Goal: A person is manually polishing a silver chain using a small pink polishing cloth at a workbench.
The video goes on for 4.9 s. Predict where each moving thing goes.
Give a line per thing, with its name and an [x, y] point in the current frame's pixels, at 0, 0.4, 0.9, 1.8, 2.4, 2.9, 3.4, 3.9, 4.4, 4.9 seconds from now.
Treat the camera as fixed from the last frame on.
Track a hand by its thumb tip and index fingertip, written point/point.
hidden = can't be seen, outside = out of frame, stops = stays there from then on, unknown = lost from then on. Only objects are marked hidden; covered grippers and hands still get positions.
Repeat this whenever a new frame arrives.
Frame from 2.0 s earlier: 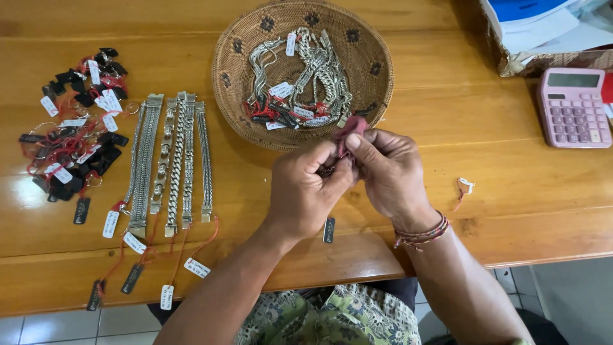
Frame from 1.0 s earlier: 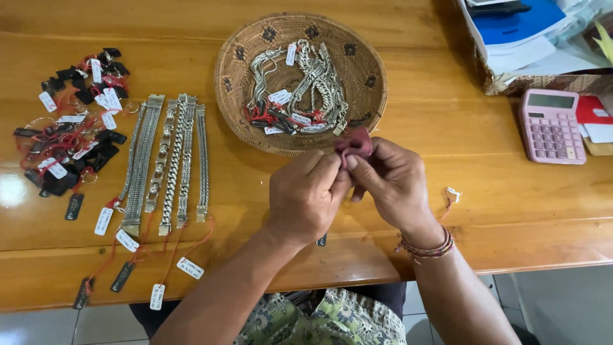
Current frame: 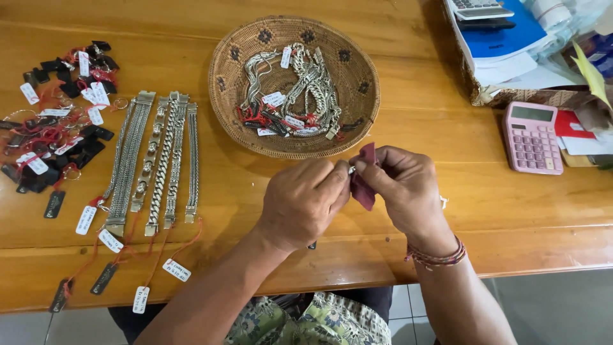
small pink polishing cloth: [363, 178] [370, 170] [364, 182] [361, 182] [354, 184] [377, 160] [369, 190] [369, 180] [358, 171] [366, 188]
silver chain bracelet with tag: [351, 171] [354, 171] [354, 172] [352, 168] [353, 172] [353, 175] [353, 180] [351, 180] [357, 183] [358, 182]
left hand: [345, 169]/[346, 167] [346, 170]/[347, 169] [347, 171]/[347, 174] [346, 169]/[345, 170] [336, 169]/[342, 181] [334, 172]/[340, 183] [337, 177]/[347, 192] [335, 173]/[346, 188] [338, 176]/[345, 191] [362, 189]/[342, 206]
right hand: [350, 166]/[355, 182] [366, 162]/[358, 167] [357, 174]/[360, 178] [363, 180]/[356, 190] [364, 169]/[358, 175] [382, 154]/[386, 161] [374, 184]/[372, 185] [366, 188]/[375, 194] [371, 164]/[365, 172] [372, 198]/[368, 190]

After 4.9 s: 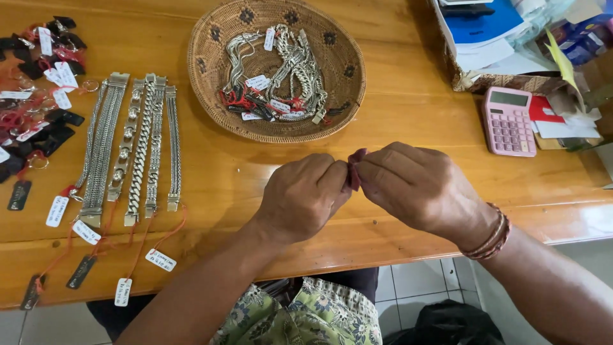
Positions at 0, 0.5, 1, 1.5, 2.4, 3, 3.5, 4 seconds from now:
small pink polishing cloth: [355, 168] [361, 170] [358, 168] [353, 187] [362, 155] [391, 144] [340, 158] [335, 158]
silver chain bracelet with tag: [347, 163] [348, 163] hidden hidden [345, 169] [335, 163] [336, 155] [334, 153]
left hand: [351, 170]/[332, 188] [338, 164]/[324, 187] [339, 167]/[333, 195] [341, 167]/[334, 180] [356, 168]/[359, 161] [338, 136]/[350, 161] [334, 146]/[339, 163] [326, 147]/[327, 166]
right hand: [362, 178]/[358, 170] [363, 171]/[370, 160] [358, 173]/[364, 170] [347, 174]/[355, 182] [365, 154]/[367, 153] [394, 136]/[395, 143] [341, 160]/[347, 167] [335, 163]/[343, 168]

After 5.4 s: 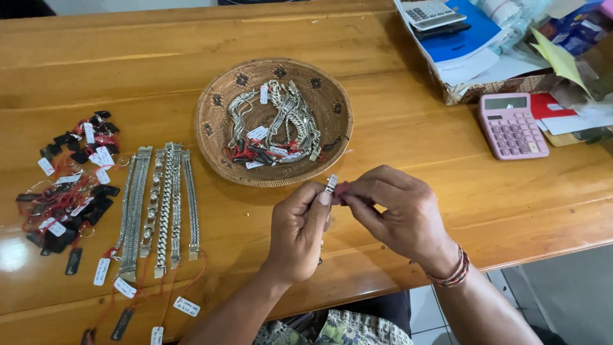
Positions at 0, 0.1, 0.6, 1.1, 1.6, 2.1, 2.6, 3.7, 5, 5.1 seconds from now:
small pink polishing cloth: [341, 193] [332, 186] [336, 179] [321, 194] [318, 196] [315, 206] [312, 207] [327, 182] [329, 198] [331, 194]
silver chain bracelet with tag: [329, 191] [327, 203] [326, 195] [316, 212] [314, 212] [314, 209] [314, 217] [322, 188] stops
left hand: [325, 195]/[342, 201] [326, 195]/[336, 206] [324, 196]/[330, 219] [323, 196]/[323, 220] [319, 197]/[325, 218] [315, 197]/[322, 217] [312, 191]/[321, 212] [322, 192]/[338, 199] [317, 193]/[333, 210] [311, 190]/[331, 204]
right hand: [347, 193]/[341, 189] [343, 190]/[343, 184] [348, 178]/[341, 180] [329, 193]/[326, 193] [326, 198]/[321, 200] [325, 199]/[321, 203] [316, 208]/[314, 211] [334, 178]/[327, 176] [338, 191]/[332, 189] [341, 190]/[336, 190]

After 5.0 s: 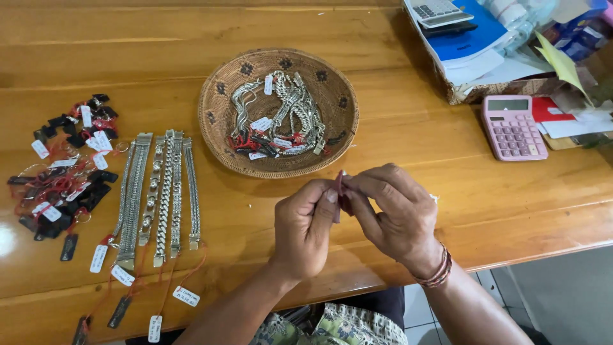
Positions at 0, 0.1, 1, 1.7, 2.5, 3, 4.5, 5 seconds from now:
small pink polishing cloth: [343, 193] [345, 189] [347, 192] [350, 188] [355, 192] [347, 174] [345, 202] [346, 186]
silver chain bracelet with tag: [340, 182] [336, 180] [335, 179] [353, 212] [346, 196] [331, 200] [330, 195] [326, 196]
left hand: [331, 187]/[346, 206] [325, 184]/[343, 200] [322, 187]/[343, 198] [354, 204]/[358, 225] [343, 194]/[361, 210] [324, 184]/[346, 166] [307, 180]/[309, 178] [303, 199]/[295, 210]
right hand: [352, 186]/[347, 184] [354, 186]/[350, 185] [357, 184]/[354, 188] [348, 178]/[353, 188] [357, 181]/[348, 179] [345, 184]/[351, 181] [350, 205]/[346, 212] [348, 190]/[340, 188]

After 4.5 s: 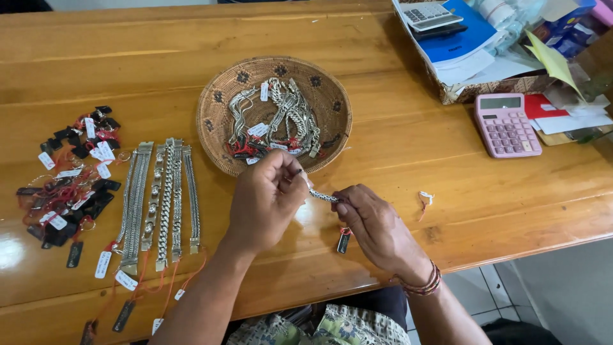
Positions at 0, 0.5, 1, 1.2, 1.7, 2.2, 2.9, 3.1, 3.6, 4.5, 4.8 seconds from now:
small pink polishing cloth: [337, 202] [337, 187] [312, 200] [317, 202] [315, 210] [315, 212] [321, 210] [338, 206] [322, 206] [315, 209] [316, 214]
silver chain bracelet with tag: [323, 196] [319, 196] [303, 187] [307, 188] [307, 206] [305, 204] [293, 205] [287, 198] [286, 164] [309, 166] [308, 169]
left hand: [300, 181]/[301, 180] [297, 200]/[290, 211] [307, 201]/[315, 210] [304, 204]/[306, 221] [294, 208]/[293, 218] [293, 211]/[298, 208] [264, 207]/[263, 215] [239, 198]/[240, 204] [236, 141]/[247, 155] [269, 139]/[283, 140] [272, 136]/[288, 141]
right hand: [342, 205]/[339, 212] [340, 190]/[332, 188] [317, 207]/[304, 186] [319, 208]/[320, 213] [315, 205]/[320, 226] [312, 199]/[314, 222] [323, 207]/[330, 223] [339, 202]/[346, 219] [326, 203]/[326, 227] [322, 204]/[312, 221] [319, 204]/[308, 220]

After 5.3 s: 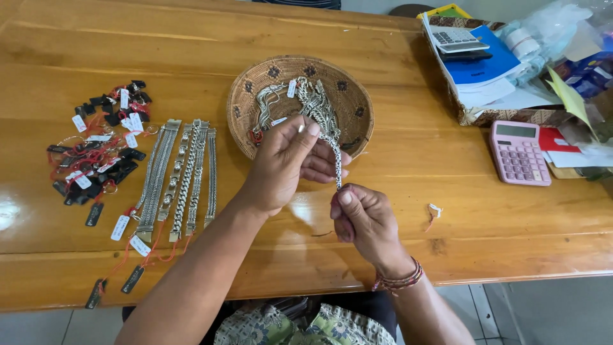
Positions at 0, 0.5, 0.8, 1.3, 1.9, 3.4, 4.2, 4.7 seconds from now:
small pink polishing cloth: [341, 203] [336, 210] [342, 207] [344, 207] [336, 177] [389, 176] [404, 138] [340, 185]
silver chain bracelet with tag: [337, 163] [347, 163] [345, 163] [338, 164] [335, 159] [319, 171] [333, 176] [331, 190]
left hand: [318, 126]/[328, 137] [332, 131]/[339, 142] [328, 134]/[337, 145] [327, 139]/[313, 159] [328, 133]/[327, 145] [261, 149]/[267, 159] [319, 173]/[340, 185] [327, 203]/[342, 175]
right hand: [344, 193]/[331, 214] [341, 191]/[329, 196] [346, 186]/[332, 194] [355, 173]/[340, 201] [333, 171]/[323, 167] [385, 171]/[376, 183] [414, 134]/[390, 122] [346, 184]/[345, 179]

